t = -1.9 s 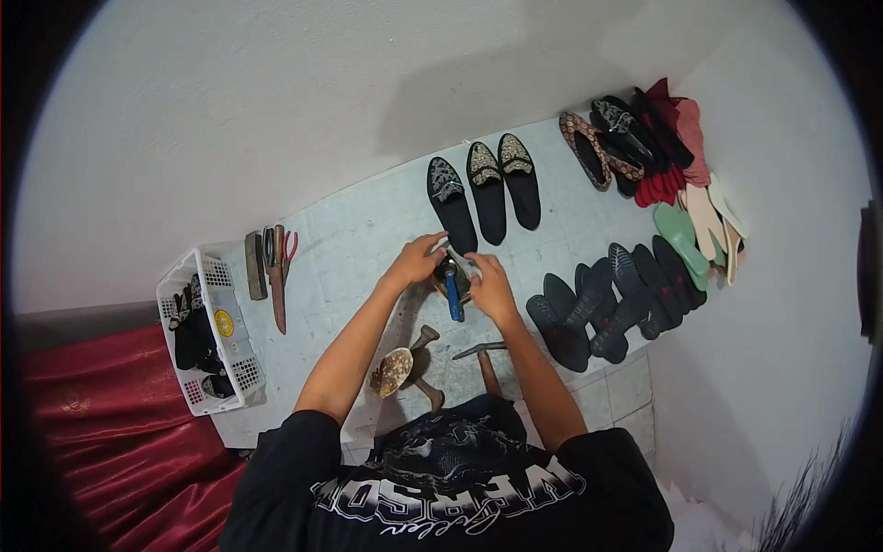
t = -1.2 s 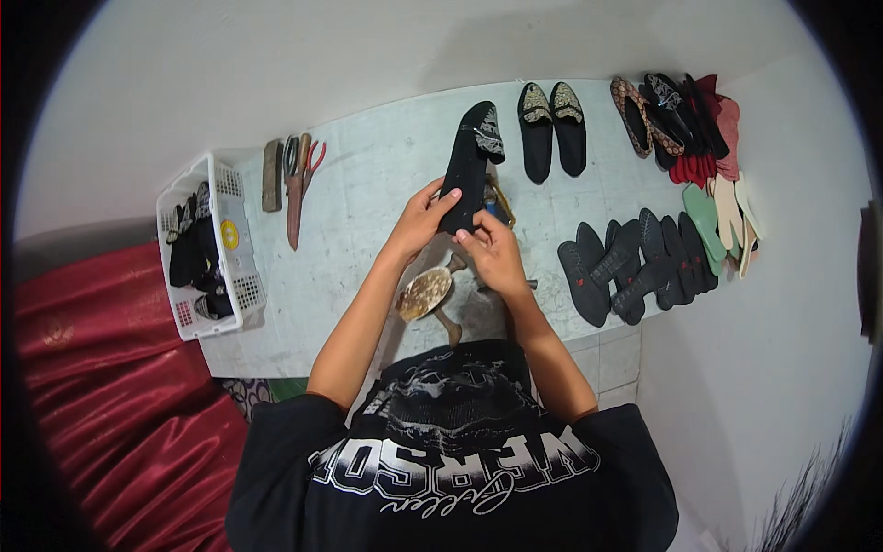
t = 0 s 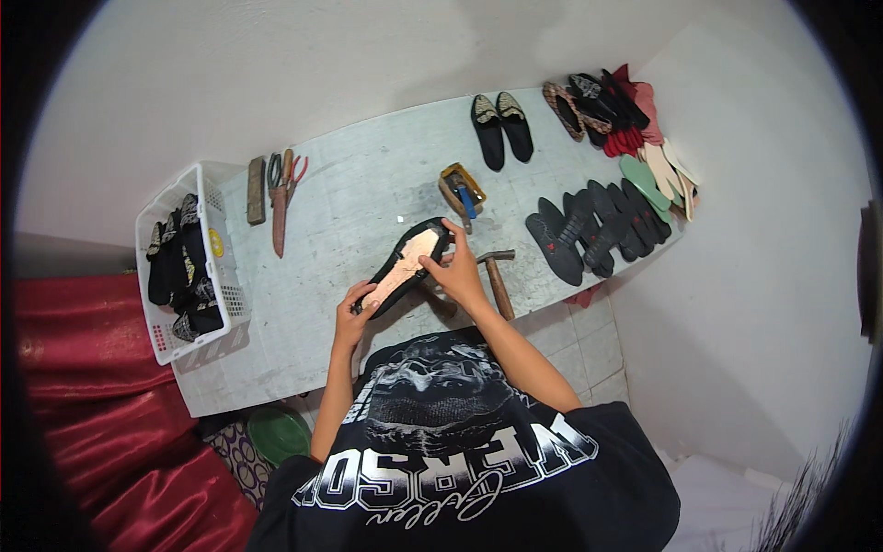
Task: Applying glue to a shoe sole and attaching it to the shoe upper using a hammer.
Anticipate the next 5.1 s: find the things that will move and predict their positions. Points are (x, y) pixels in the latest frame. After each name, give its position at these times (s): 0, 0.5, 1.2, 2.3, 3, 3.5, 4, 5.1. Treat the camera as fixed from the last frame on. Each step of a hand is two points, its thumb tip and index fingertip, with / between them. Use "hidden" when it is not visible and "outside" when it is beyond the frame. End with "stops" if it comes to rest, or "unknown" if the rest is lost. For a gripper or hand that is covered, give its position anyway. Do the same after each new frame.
black rubber sole: (606, 240) (606, 240) (606, 240) (610, 237) (574, 232) (460, 284) (483, 276) (479, 267)
wooden-handled hammer: (497, 280) (497, 280) (497, 280) (497, 280) (497, 280) (487, 279) (505, 218) hidden
left hand: (377, 303)/(374, 286) (380, 304)/(370, 285) (423, 290)/(424, 272) (573, 285)/(573, 270) (565, 272)/(532, 253) (461, 318)/(426, 286) (469, 302)/(466, 259) (454, 302)/(445, 280)
right hand: (422, 260)/(446, 220) (447, 233)/(466, 212) (464, 282)/(471, 253) (584, 265)/(590, 252) (567, 251)/(557, 239) (492, 314)/(479, 293) (501, 238)/(500, 228) (469, 191)/(463, 181)

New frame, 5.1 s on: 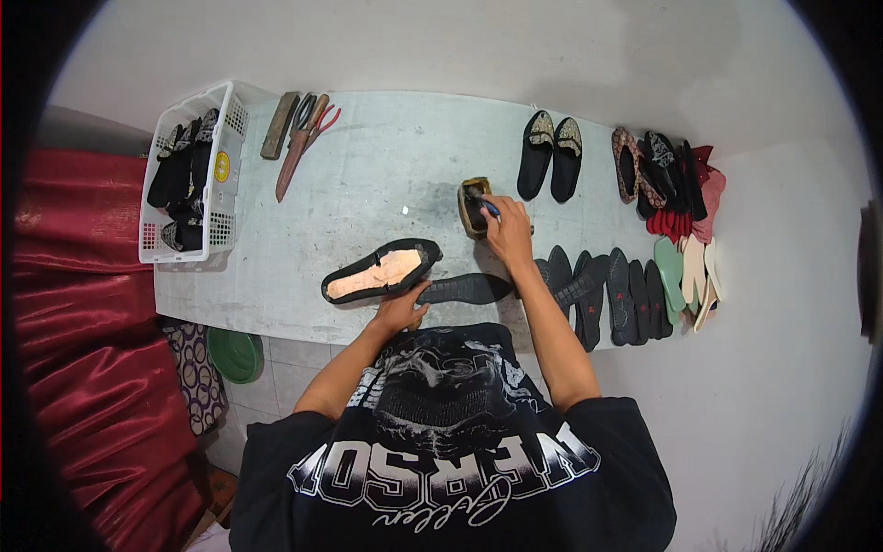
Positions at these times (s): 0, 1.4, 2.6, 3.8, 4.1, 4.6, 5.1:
blue-handled glue brush: (490, 208) (451, 289) (430, 297) (446, 308) (476, 300) (506, 301) (501, 310)
left hand: (428, 307)/(428, 282) (397, 309)/(406, 295) (398, 308)/(412, 290) (391, 313)/(418, 293) (390, 314)/(418, 297) (391, 315)/(417, 298) (427, 318)/(417, 286)
right hand: (485, 211)/(484, 198) (446, 283)/(450, 281) (424, 296)/(428, 289) (439, 308)/(444, 302) (471, 299)/(475, 293) (498, 296)/(503, 293) (491, 304)/(497, 302)

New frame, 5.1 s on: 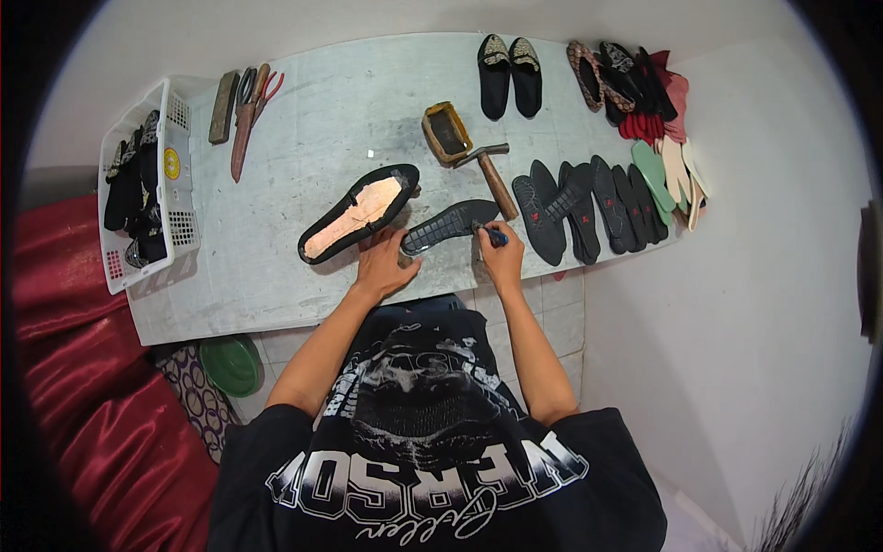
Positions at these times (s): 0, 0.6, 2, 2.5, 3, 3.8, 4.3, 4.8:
blue-handled glue brush: (494, 235) (507, 216) (516, 218) (522, 212) (524, 212) (512, 221) (517, 208) (491, 210)
left hand: (418, 261)/(399, 231) (407, 280)/(403, 236) (399, 291)/(401, 241) stops
right hand: (482, 231)/(487, 228) (491, 218)/(493, 217) (504, 211)/(507, 211) (508, 206)/(510, 204) (507, 206)/(509, 204) (493, 216)/(495, 215) (501, 202)/(502, 203) (477, 204)/(479, 206)

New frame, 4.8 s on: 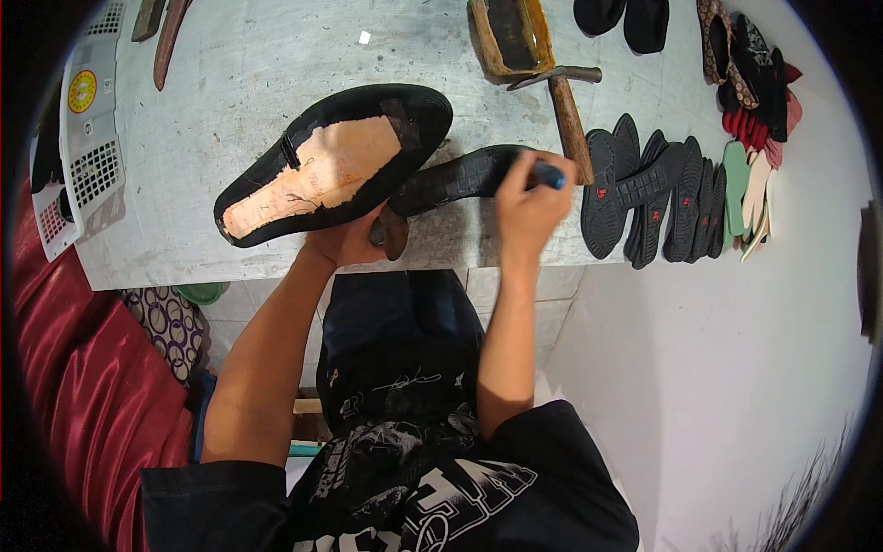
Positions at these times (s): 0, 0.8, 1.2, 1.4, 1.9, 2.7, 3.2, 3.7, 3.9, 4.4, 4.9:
blue-handled glue brush: (546, 174) (578, 167) (540, 193) (551, 199) (513, 228) (552, 210) (514, 200) (547, 182) (519, 181) (497, 184) (512, 171)
right hand: (529, 157)/(530, 161) (557, 147)/(556, 151) (521, 169)/(525, 168) (531, 179)/(535, 174) (496, 201)/(502, 197) (532, 188)/(534, 186) (502, 177)/(504, 174) (520, 160)/(521, 163) (490, 166)/(491, 167) (472, 170)/(473, 171) (486, 161)/(486, 163)

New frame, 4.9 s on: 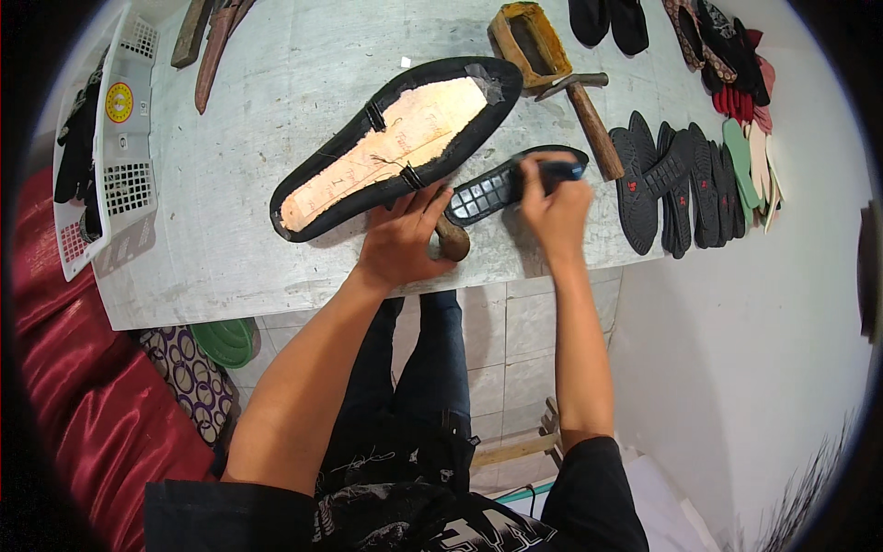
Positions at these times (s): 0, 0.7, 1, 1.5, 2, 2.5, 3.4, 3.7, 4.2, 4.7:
blue-handled glue brush: (555, 170) (539, 181) (512, 186) (560, 175) (492, 220) (554, 219) (545, 216) (584, 187) (515, 200) (514, 202)
left hand: (446, 256)/(448, 197) (444, 244)/(440, 210) (446, 246)/(443, 202) (446, 246)/(446, 200) (441, 255)/(440, 201) (422, 259)/(430, 217) (445, 244)/(444, 208) (443, 246)/(440, 191) (444, 240)/(442, 186) (441, 234)/(439, 186)
right hand: (530, 164)/(530, 166) (510, 176)/(516, 176) (486, 182)/(491, 182) (533, 174)/(535, 170) (474, 217)/(475, 210) (544, 199)/(547, 196) (539, 207)/(542, 193) (565, 184)/(570, 175) (501, 197)/(504, 192) (494, 208)/(495, 201)

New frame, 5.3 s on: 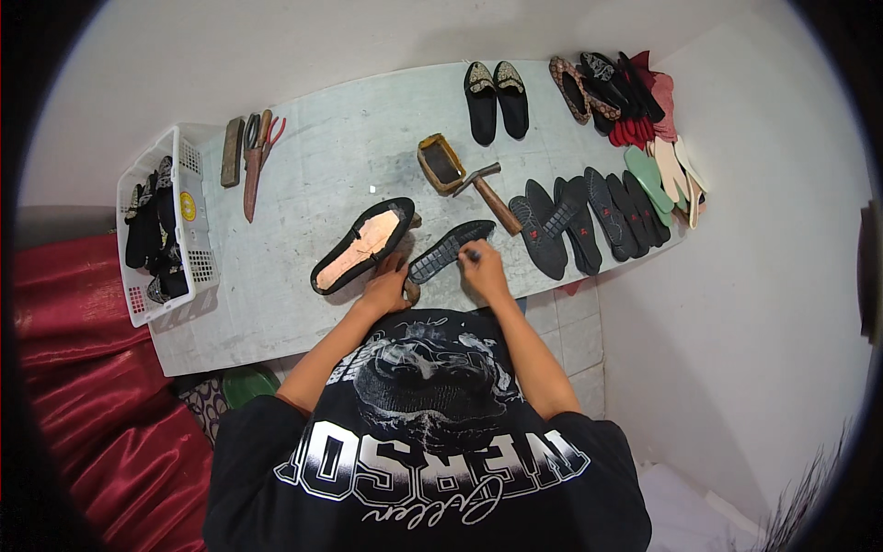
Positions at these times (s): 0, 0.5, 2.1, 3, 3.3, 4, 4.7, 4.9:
black rubber sole: (450, 248) (450, 248) (461, 245) (463, 281) (382, 254) (362, 243) stops
blue-handled glue brush: (472, 254) (470, 248) (468, 182) stops
left hand: (408, 306)/(407, 263) (414, 312)/(409, 261) (444, 256)/(439, 232) (420, 312)/(413, 276) (331, 277)/(335, 274) (340, 285)/(317, 263) (330, 283)/(313, 253) (331, 281)/(316, 236)
right hand: (464, 259)/(465, 253) (465, 247)/(465, 243) (486, 218)/(497, 198) (519, 248)/(516, 234) (449, 211)/(447, 202) (411, 199)/(414, 194) (405, 209)/(414, 207) (413, 217)/(423, 215)

